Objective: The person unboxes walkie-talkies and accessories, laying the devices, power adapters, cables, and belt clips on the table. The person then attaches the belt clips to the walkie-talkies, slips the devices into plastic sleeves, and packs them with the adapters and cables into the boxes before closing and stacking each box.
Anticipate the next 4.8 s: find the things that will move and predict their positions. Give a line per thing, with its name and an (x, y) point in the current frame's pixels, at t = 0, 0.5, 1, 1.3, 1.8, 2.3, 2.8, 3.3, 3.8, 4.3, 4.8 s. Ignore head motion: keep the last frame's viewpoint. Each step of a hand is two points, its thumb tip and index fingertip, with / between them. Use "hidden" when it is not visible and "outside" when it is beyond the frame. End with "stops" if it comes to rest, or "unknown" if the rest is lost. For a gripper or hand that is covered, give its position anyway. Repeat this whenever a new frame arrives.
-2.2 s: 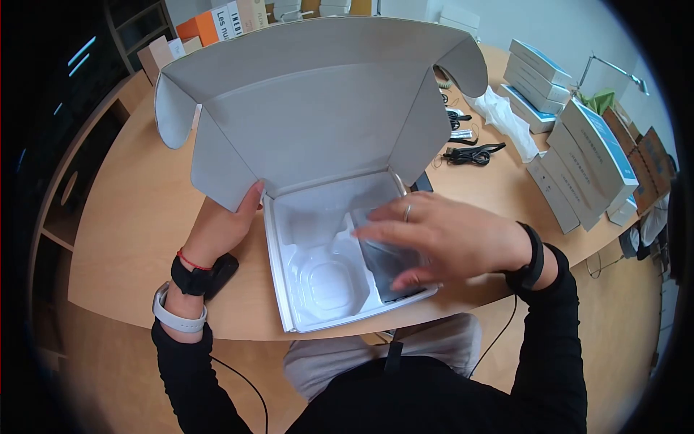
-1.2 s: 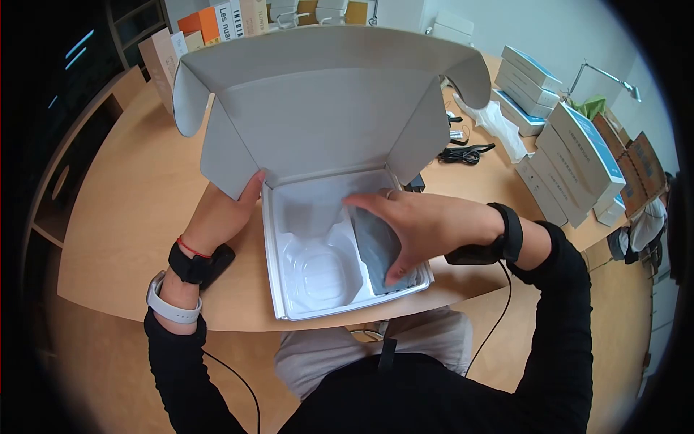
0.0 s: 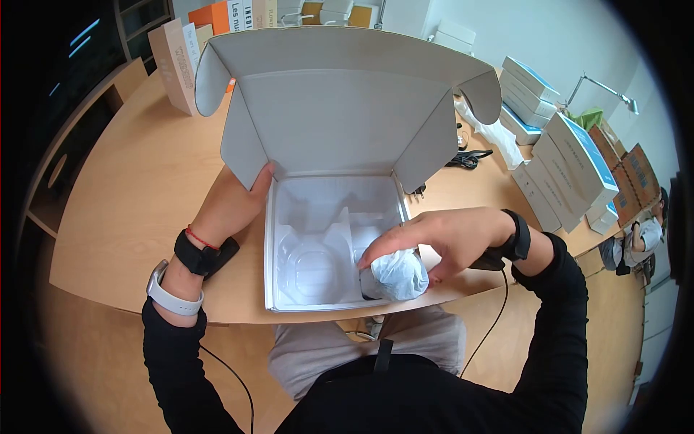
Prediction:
white and blue cardboard box: (336, 193) (332, 194) (338, 195) (339, 194) (337, 193) (335, 188) (334, 190) (329, 181) (323, 180) (322, 187) (322, 188)
walkie-talkie in plastic sleeve: (395, 273) (378, 225) (384, 261) (384, 262) (384, 254) stops
bundled black cable: (468, 158) (468, 158) (468, 158) (468, 158) (468, 158) (468, 158) (467, 142) (294, 202) (295, 211) (313, 211) (314, 214)
left hand: (269, 169)/(270, 158) (268, 168)/(269, 160) (272, 173)/(270, 163) (272, 172)/(270, 163) (266, 174)/(266, 160) (263, 171)/(265, 163) (264, 171)/(265, 165) (255, 150)/(260, 168) (250, 149)/(255, 154) (250, 152)/(253, 161) (257, 156)/(255, 165)
right hand: (421, 298)/(367, 261) (385, 267)/(372, 182) (368, 238)/(382, 205) (369, 237)/(384, 214) (454, 215)/(449, 195) (466, 172)/(459, 150) (465, 155)/(466, 148) (327, 205)/(313, 194) (316, 221)/(314, 205) (371, 187)/(358, 183) (356, 197)/(341, 195)

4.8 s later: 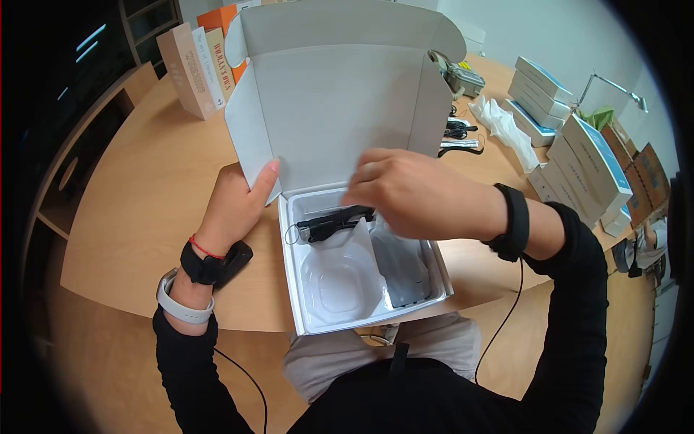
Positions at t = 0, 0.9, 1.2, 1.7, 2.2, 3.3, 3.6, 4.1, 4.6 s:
white and blue cardboard box: (342, 195) (345, 194) (348, 196) (348, 198) (346, 198) (344, 195) (354, 202) (374, 260) (371, 274)
bundled black cable: (334, 222) (321, 229) (329, 222) (329, 222) (329, 222) (329, 222) (329, 222) hidden hidden
black power adapter: (436, 186) (436, 186) (436, 186) (430, 181) (360, 259) (346, 210) (346, 210) hidden hidden
left hand: (275, 163)/(272, 172) (273, 169)/(272, 170) (274, 169)/(272, 171) (273, 170)/(271, 168) (272, 170)/(271, 166) (276, 172)/(273, 165) (275, 179)/(270, 150) (274, 271)/(305, 218) (326, 340)/(309, 294)
right hand: (376, 206)/(361, 203) (346, 246)/(332, 241) (483, 193)/(472, 191) (428, 188)/(438, 171) (383, 268)/(354, 242) (414, 201)/(410, 196) (453, 183)/(450, 148) (442, 239)/(428, 202) (443, 322)/(438, 287)

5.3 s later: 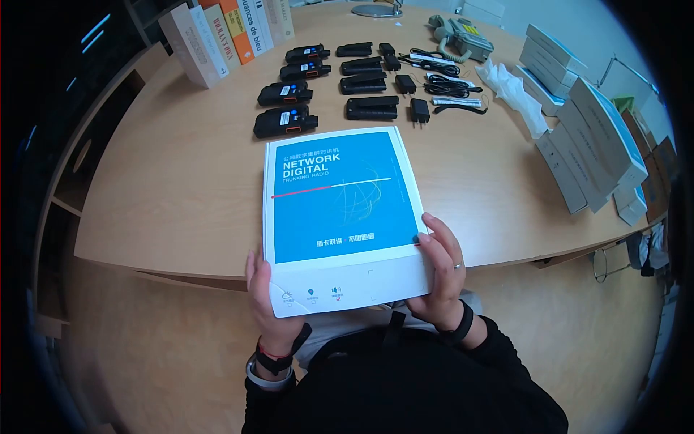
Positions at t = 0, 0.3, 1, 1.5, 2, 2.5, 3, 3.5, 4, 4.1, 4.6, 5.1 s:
white and blue cardboard box: (342, 217) (349, 223) (342, 211) (330, 101) (320, 66) (321, 57) (328, 48) (316, 59) (317, 58) (315, 59) (316, 62) (312, 65)
left hand: (310, 284)/(275, 266) (313, 292)/(271, 270) (284, 256)/(245, 229) (278, 103)/(250, 49) (273, 68)/(234, 29) (254, 51)/(237, 25) (265, 46)/(247, 18) (274, 75)/(245, 27) (272, 74)/(248, 31) stops
right hand: (399, 270)/(418, 235) (400, 293)/(434, 252) (479, 220)/(497, 163) (409, 56)/(422, 21) (409, 41)/(403, 6) (409, 24)/(400, 13) (406, 13)/(406, 5) (402, 15)/(395, 4) (403, 9)/(396, 1) (403, 7)/(396, 2) (403, 9)/(398, 5) (407, 16)/(400, 8)

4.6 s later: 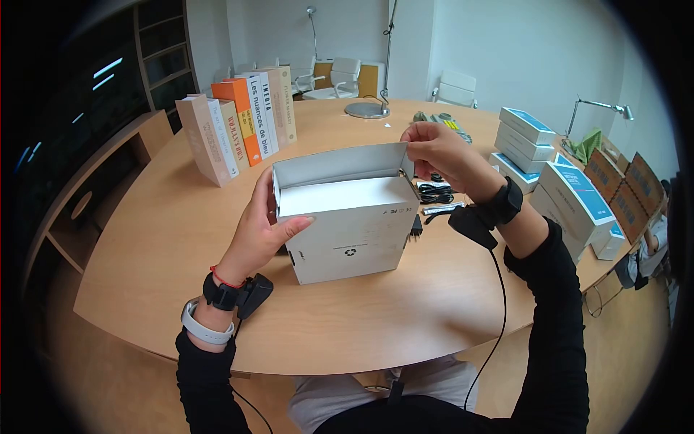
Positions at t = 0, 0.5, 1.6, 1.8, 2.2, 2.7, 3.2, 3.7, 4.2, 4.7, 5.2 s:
white and blue cardboard box: (347, 214) (346, 215) (354, 241) (354, 259) (185, 235) (190, 233) (191, 234) (190, 232) (190, 240) stops
black walkie-talkie: (302, 238) (302, 238) (302, 238) (302, 238) (302, 238) (302, 238) (302, 238) (302, 238) (306, 240) (295, 214) (326, 236)
black battery pack with belt clip: (377, 226) (377, 226) (377, 226) (377, 226) (377, 226) (377, 226) (377, 226) (377, 226) (369, 227) (374, 216) (345, 241)
left hand: (312, 219)/(281, 164) (309, 220)/(282, 166) (326, 261)/(357, 211) (324, 297)/(357, 248) (182, 263)/(197, 229) (193, 264)/(213, 241) (203, 272)/(208, 245) (202, 258)/(199, 225) (312, 252)/(311, 223) (302, 200)/(309, 203) (303, 207)/(330, 216)
right hand: (407, 153)/(403, 149) (411, 161)/(405, 153) (403, 255)/(409, 232) (398, 284)/(401, 256) (395, 296)/(387, 266) (395, 316)/(383, 300) (406, 282)/(397, 265) (409, 279)/(403, 266) (381, 233)/(379, 221) (381, 217)/(375, 202) (353, 242)/(345, 223)

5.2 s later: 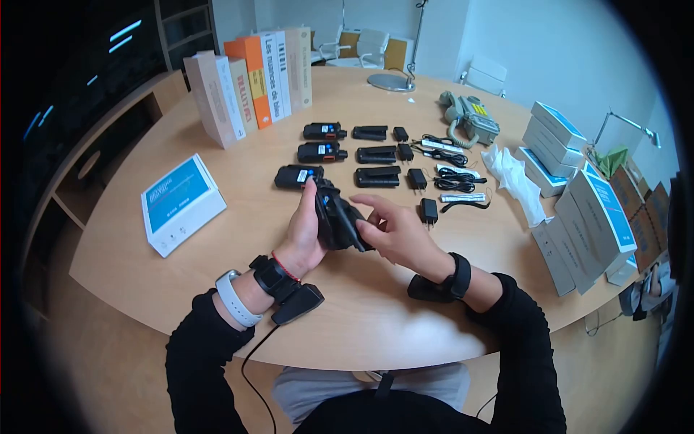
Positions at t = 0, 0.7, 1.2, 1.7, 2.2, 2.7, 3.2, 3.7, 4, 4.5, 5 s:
black walkie-talkie: (329, 215) (329, 222) (336, 233) (340, 231) (324, 215) (324, 219) (331, 227) stops
black battery pack with belt clip: (349, 224) (359, 234) (353, 240) (354, 237) (357, 243) (353, 253) (352, 257) (350, 260) (345, 265) (351, 268) (351, 266)
left hand: (306, 178)/(336, 192) (308, 182)/(338, 197) (319, 192)/(354, 209) (317, 188)/(343, 201) (291, 177)/(320, 180) (290, 178)/(318, 183) (298, 189)/(323, 182) (289, 185)/(316, 179) (292, 185)/(318, 180) (293, 190)/(322, 185) (294, 192)/(323, 193)
right hand: (359, 226)/(352, 202) (375, 234)/(359, 209) (364, 236)/(350, 219) (358, 238)/(354, 204) (363, 239)/(354, 199) (357, 246)/(348, 208) (354, 251)/(350, 212) (352, 256)/(349, 217) (351, 260)/(346, 217) (352, 260)/(351, 223) (352, 256)/(351, 221)

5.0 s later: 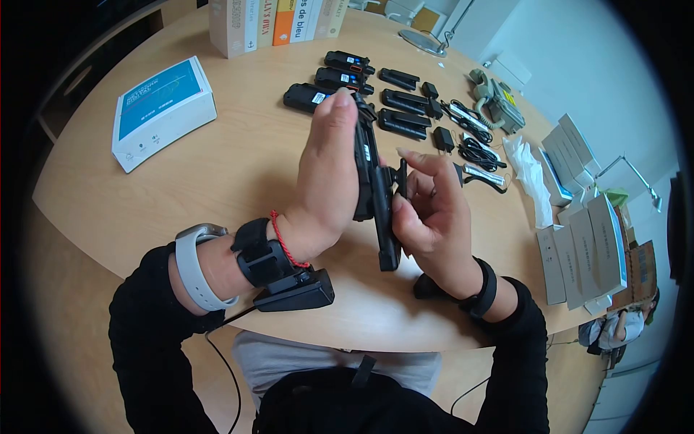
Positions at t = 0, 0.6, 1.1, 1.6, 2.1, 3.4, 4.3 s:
black walkie-talkie: (363, 158) (368, 161) (381, 165) (380, 167) (393, 171) (408, 199) (410, 201)
black battery pack with belt clip: (387, 216) (383, 218) (387, 235) (384, 237) (395, 231) (414, 224) (423, 223)
left hand: (335, 95)/(364, 113) (343, 93)/(375, 102) (347, 94)/(382, 86) (347, 93)/(385, 90) (374, 113)/(398, 97) (396, 140)/(410, 120) (416, 146)/(419, 130)
right hand: (389, 203)/(397, 157) (385, 207)/(398, 157) (381, 241)/(411, 174) (376, 246)/(406, 182) (393, 230)/(422, 174) (407, 210)/(427, 166) (418, 186)/(437, 158)

